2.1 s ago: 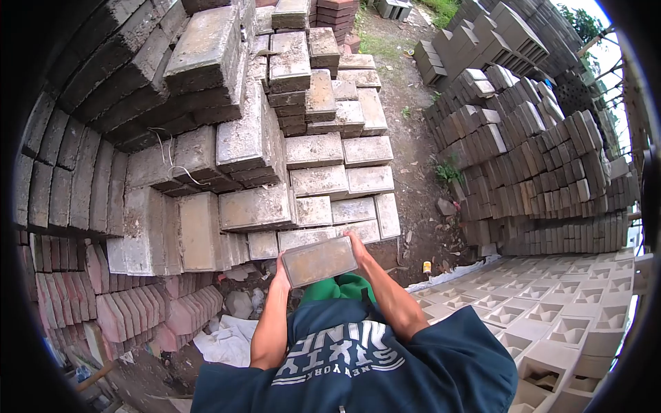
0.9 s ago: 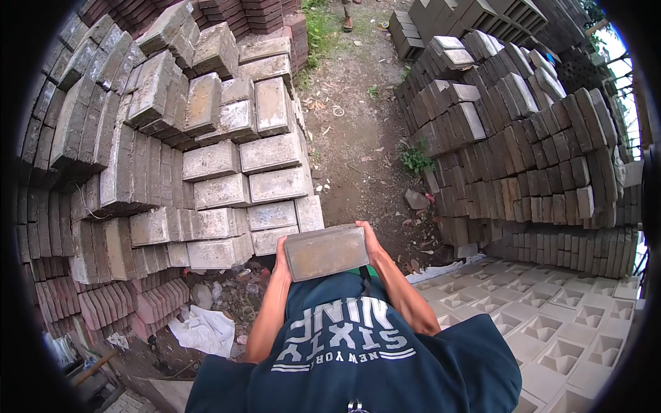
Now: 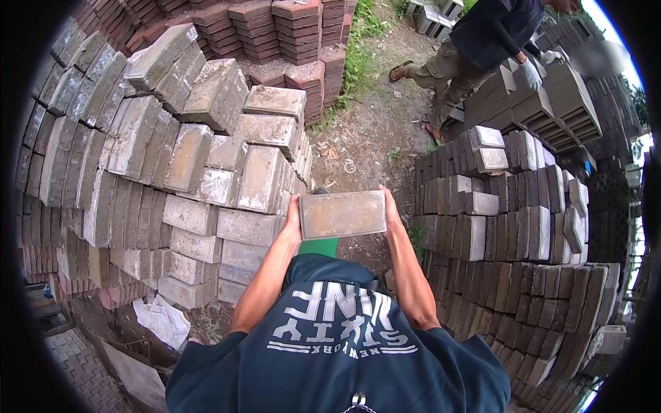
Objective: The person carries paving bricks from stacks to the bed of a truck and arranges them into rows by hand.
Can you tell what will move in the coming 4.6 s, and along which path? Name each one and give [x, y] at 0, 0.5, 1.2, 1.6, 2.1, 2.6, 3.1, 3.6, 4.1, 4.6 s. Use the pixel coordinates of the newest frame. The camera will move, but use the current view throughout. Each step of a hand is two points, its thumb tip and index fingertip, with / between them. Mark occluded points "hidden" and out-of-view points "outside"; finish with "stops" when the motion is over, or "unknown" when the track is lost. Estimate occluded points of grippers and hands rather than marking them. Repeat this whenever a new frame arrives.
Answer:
grey-brown rectangular paving brick: [343, 215] [369, 74] outside outside outside outside outside outside outside outside
left hand: [296, 192]/[323, 199] [330, 61]/[351, 68] outside outside outside outside outside outside outside outside
right hand: [382, 184]/[363, 194] [395, 57]/[382, 65] outside outside outside outside outside outside outside outside

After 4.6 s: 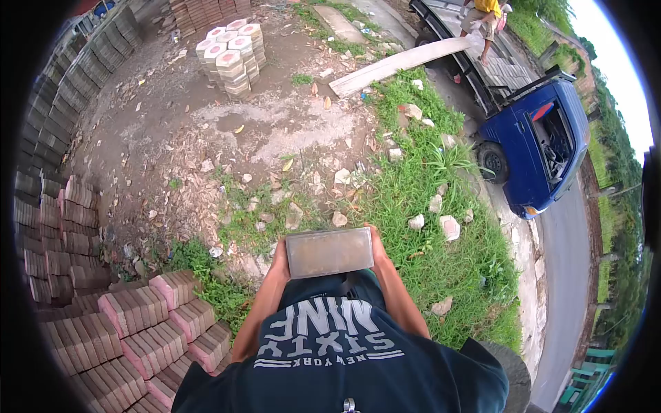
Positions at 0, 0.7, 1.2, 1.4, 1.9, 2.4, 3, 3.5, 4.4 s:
grey-brown rectangular paving brick: [329, 253] [335, 81] [371, 39] [388, 24] [416, 8] [442, 0] outside outside [492, 3]
left hand: [285, 234]/[307, 232] [310, 58]/[323, 72] [361, 21]/[367, 34] [378, 9]/[383, 21] outside/[414, 5] outside outside outside outside/[489, 1]
right hand: [367, 222]/[348, 231] [366, 78]/[353, 80] [396, 46]/[387, 44] [410, 32]/[401, 31] [432, 17]/[425, 16] [456, 9]/[451, 8] [478, 7]/[473, 6] [494, 1]/[490, 1] [500, 8]/[496, 8]

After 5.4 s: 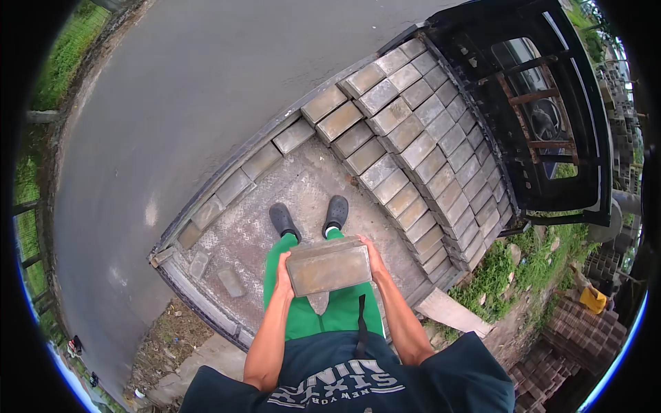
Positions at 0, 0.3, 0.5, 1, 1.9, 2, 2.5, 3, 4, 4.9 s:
grey-brown rectangular paving brick: [329, 269] [320, 221] [320, 205] [350, 155] [358, 135] [358, 135] [358, 133] [364, 177] [371, 153] [371, 157]
grey-brown rectangular paving brick: [324, 246] [318, 206] [319, 194] hidden hidden hidden hidden [356, 138] stops
left hand: [288, 253]/[305, 254] [290, 205]/[302, 212] [295, 190]/[305, 197] [325, 154]/[337, 155] [348, 136]/[344, 138] [347, 135]/[343, 138] [347, 137]/[344, 143] [350, 181]/[349, 188] [357, 160]/[354, 164] [352, 139]/[350, 146]
right hand: [364, 237]/[355, 236] [348, 200]/[343, 200] [346, 188]/[342, 189] [364, 130]/[363, 138] [357, 139]/[360, 141] [357, 138]/[360, 141] [356, 133]/[358, 141] [366, 178]/[368, 189] [368, 165]/[373, 166] [375, 168]/[365, 165]

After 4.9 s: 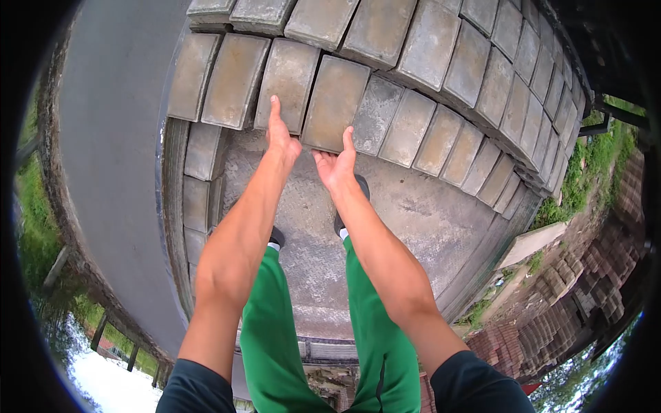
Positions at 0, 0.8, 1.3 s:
left hand: [272, 98]/[286, 105] [263, 102]/[271, 121] [262, 107]/[273, 118]
right hand: [356, 125]/[335, 123] [345, 126]/[323, 135] [344, 126]/[329, 142]

